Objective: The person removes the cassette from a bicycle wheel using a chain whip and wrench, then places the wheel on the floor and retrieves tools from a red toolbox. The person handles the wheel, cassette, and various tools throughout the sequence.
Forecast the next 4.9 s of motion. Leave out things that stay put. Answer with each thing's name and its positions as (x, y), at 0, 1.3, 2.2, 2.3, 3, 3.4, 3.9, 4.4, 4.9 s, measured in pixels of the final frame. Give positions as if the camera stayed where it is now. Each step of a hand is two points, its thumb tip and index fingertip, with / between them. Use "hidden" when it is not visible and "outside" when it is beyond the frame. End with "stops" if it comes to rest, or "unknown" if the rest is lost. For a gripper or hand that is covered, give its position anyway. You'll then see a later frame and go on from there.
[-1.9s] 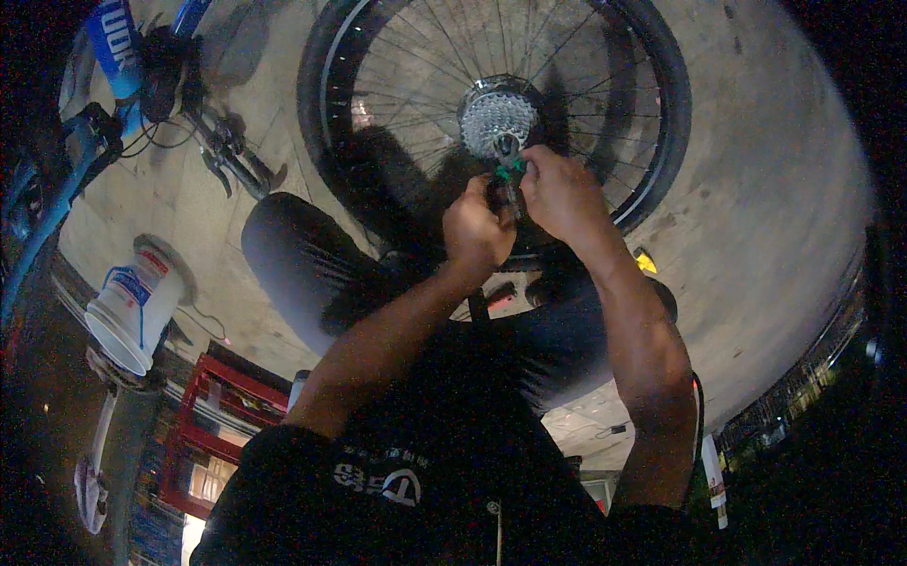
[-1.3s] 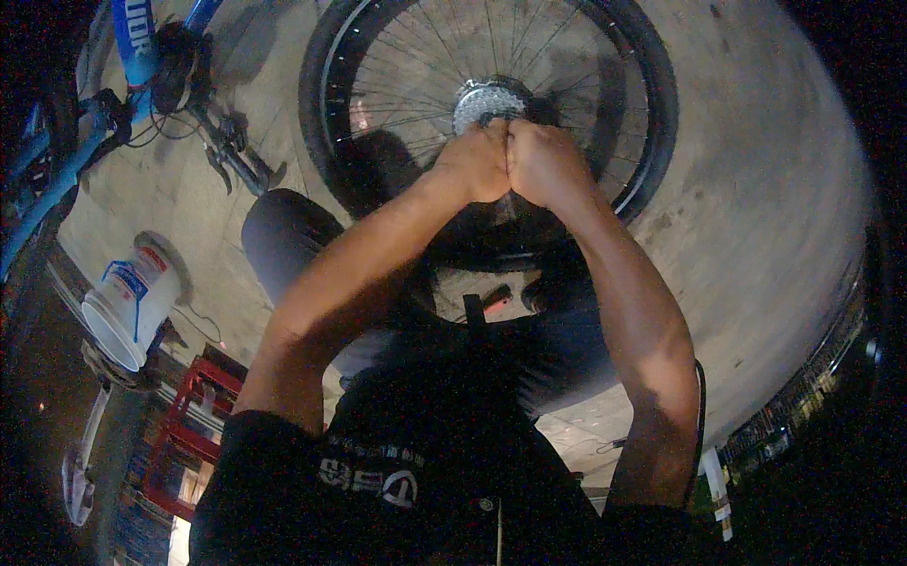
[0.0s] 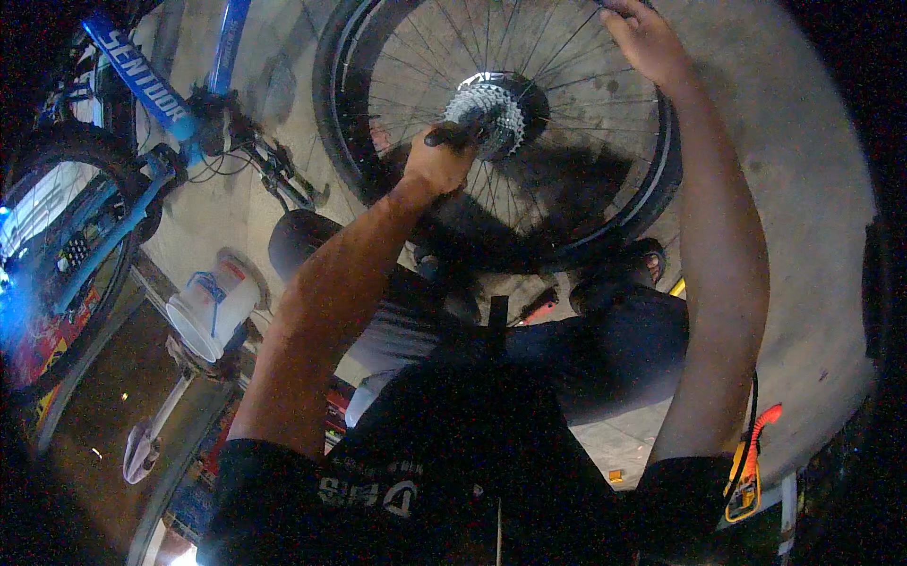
green-handled pliers: (461, 134) (452, 143) (456, 145) (456, 144) (472, 154) (467, 143) (459, 142) (472, 145) (469, 148)
left hand: (467, 151)/(462, 148) (468, 143)/(465, 145) (475, 139)/(465, 165) (473, 138)/(465, 165) (473, 136)/(483, 150) (495, 144)/(479, 143) (457, 145)/(447, 135) (451, 149)/(447, 152) (456, 148)/(451, 149)
right hand: (606, 17)/(609, 13) (544, 128)/(547, 120) (576, 79)/(577, 77) (574, 80)/(575, 78) (528, 111)/(532, 106) (468, 166)/(482, 146) (480, 162)/(490, 159) (484, 177)/(487, 156) (489, 151)/(482, 160)

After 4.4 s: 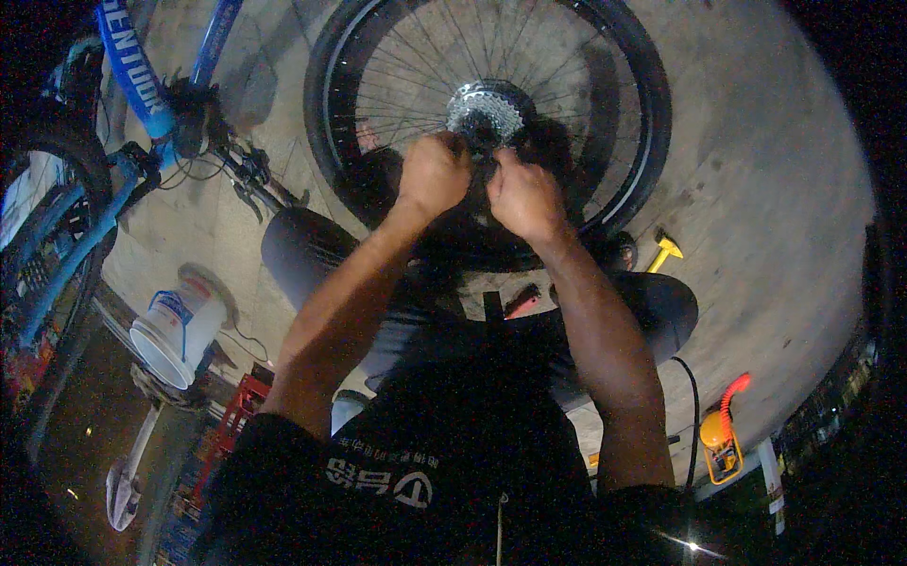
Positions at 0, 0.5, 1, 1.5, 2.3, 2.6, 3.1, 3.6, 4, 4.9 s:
green-handled pliers: (485, 147) (481, 150) (486, 156) (493, 156) (485, 163) (485, 164) (489, 166) (486, 161) (484, 163) (491, 167)
left hand: (465, 151)/(458, 153) (468, 149)/(460, 151) (470, 161)/(462, 165) (475, 167)/(468, 166) (467, 168)/(461, 160) (468, 170)/(462, 159) (472, 172)/(467, 168) (471, 166)/(464, 165) (466, 183)/(464, 169) (481, 184)/(478, 184)
right hand: (497, 178)/(497, 158) (502, 154)/(493, 163) (500, 166)/(502, 151) (509, 157)/(504, 152) (501, 175)/(497, 164) (502, 179)/(498, 163) (507, 183)/(503, 166) (501, 170)/(495, 162) stops

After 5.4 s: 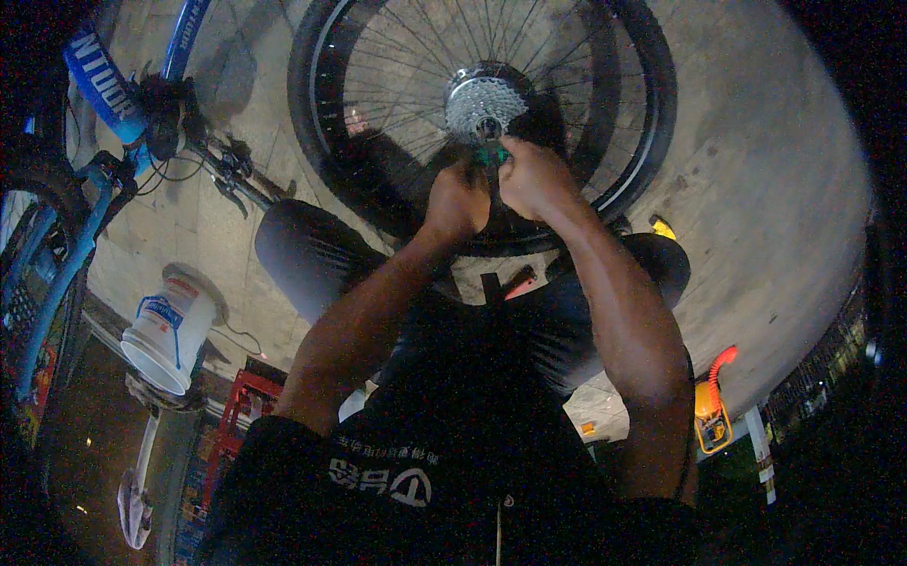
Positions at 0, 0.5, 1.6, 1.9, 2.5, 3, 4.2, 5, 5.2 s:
left hand: (480, 172)/(479, 170) (490, 177)/(495, 172) (496, 181)/(495, 166) (497, 175)/(495, 168) (501, 180)/(488, 173) (496, 177)/(491, 171) (485, 167)/(485, 164) (489, 173)/(493, 163) (488, 169)/(491, 152)

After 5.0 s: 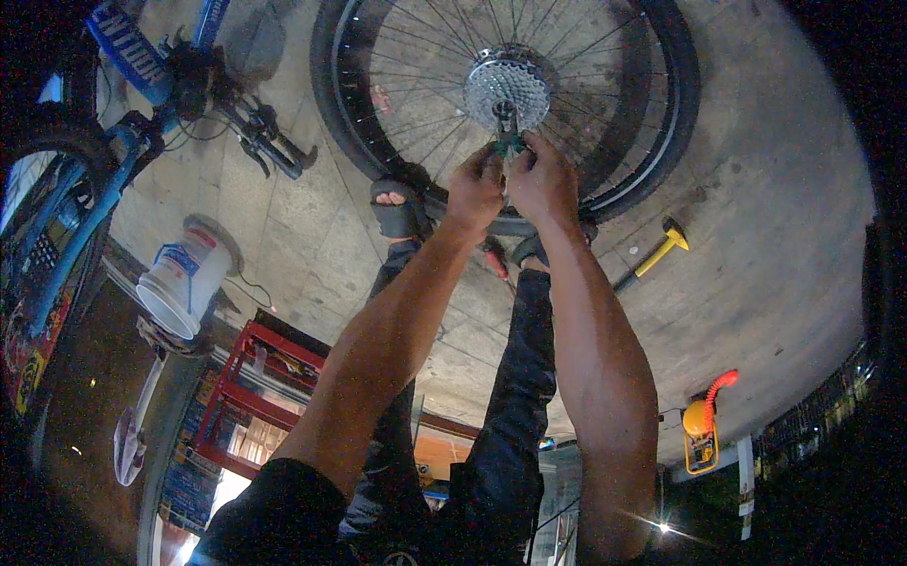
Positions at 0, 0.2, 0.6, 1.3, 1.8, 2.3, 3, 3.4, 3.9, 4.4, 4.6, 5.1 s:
green-handled pliers: (507, 143) (506, 138) (515, 136) (510, 134) (510, 126) (520, 140) (507, 122) (500, 134) (495, 142) (499, 139) stops
left hand: (498, 159)/(505, 149) (498, 155)/(504, 139) (503, 152)/(510, 143) (505, 155)/(506, 136) (515, 147)/(532, 136) (511, 156)/(525, 153) (535, 132)/(506, 136) (520, 144)/(499, 140) (486, 150)/(488, 156) (475, 146)/(486, 138) (473, 139)/(486, 138) (485, 152)/(491, 150)
right hand: (523, 151)/(526, 136) (517, 146)/(525, 130) (524, 141)/(531, 130) (519, 138)/(529, 129) (517, 144)/(523, 136) (517, 155)/(530, 150) (493, 156)/(499, 159) (486, 169)/(499, 157) (505, 143)/(511, 143) (511, 158)/(510, 151) (511, 152)/(499, 146) (517, 150)/(510, 150)

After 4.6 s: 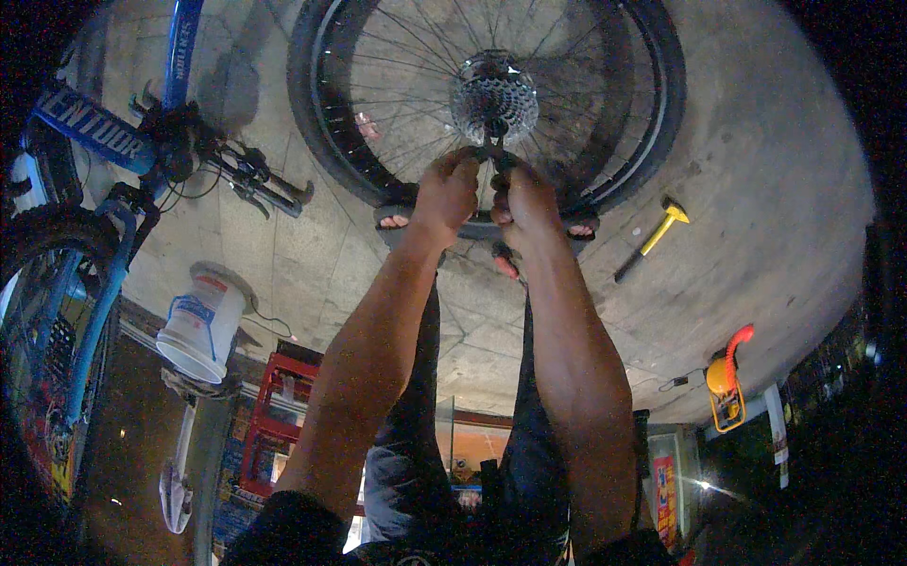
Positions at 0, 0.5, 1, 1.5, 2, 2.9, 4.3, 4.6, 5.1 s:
left hand: (470, 162)/(483, 157) (484, 172)/(489, 166) (487, 160)/(488, 165) (488, 169)/(499, 176) (488, 168)/(491, 162) (479, 169)/(479, 167) (471, 156)/(469, 162) (475, 159)/(478, 161) (490, 174)/(494, 184)
right hand: (509, 168)/(496, 163) (514, 163)/(507, 164) (515, 161)/(507, 157) (512, 162)/(515, 147) (511, 161)/(512, 145) (509, 170)/(510, 156) (503, 157)/(494, 155) (506, 159)/(501, 147) (511, 158)/(512, 149)

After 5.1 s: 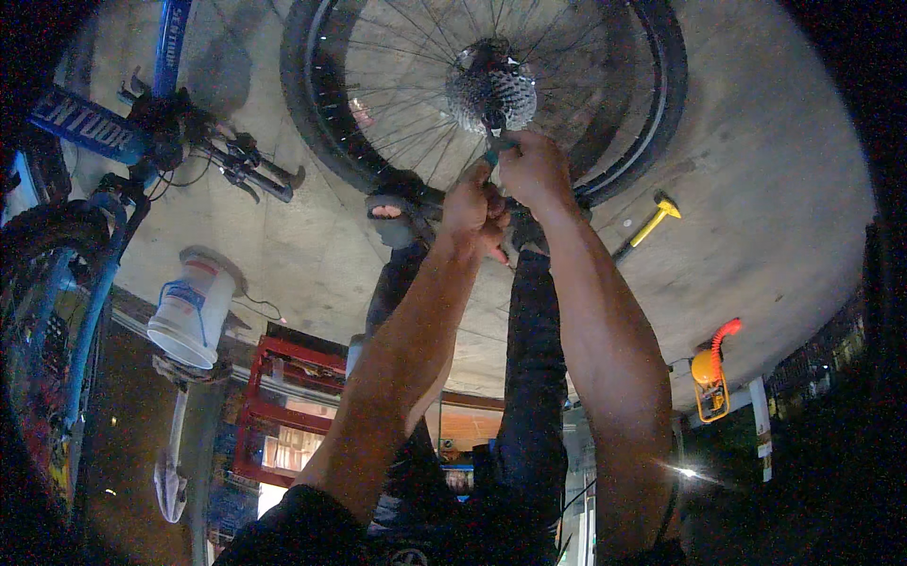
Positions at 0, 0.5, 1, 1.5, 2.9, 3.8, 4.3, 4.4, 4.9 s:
bicycle wheel with black tire and silver cassette: (489, 71) (489, 71) (489, 71) (489, 71) (489, 71) (486, 91) (697, 204) (719, 218) (735, 268)
green-handled pliers: (496, 147) (490, 129) (513, 148) (512, 141) (524, 144) (614, 147) (728, 297) (734, 302) (720, 298)
left hand: (485, 164)/(488, 175) (508, 164)/(529, 145) (504, 158)/(528, 149) (494, 162)/(516, 172) (406, 121)/(373, 107) (311, 120)/(283, 89) (587, 471)/(577, 385) (614, 476)/(629, 421) (616, 492)/(638, 465)
right hand: (506, 150)/(507, 140) (499, 147)/(502, 140) (504, 179)/(526, 140) (491, 126)/(511, 126) (505, 133)/(514, 125) (590, 129)/(601, 90) (729, 274)/(731, 257) (739, 281)/(737, 264) (730, 304)/(723, 285)

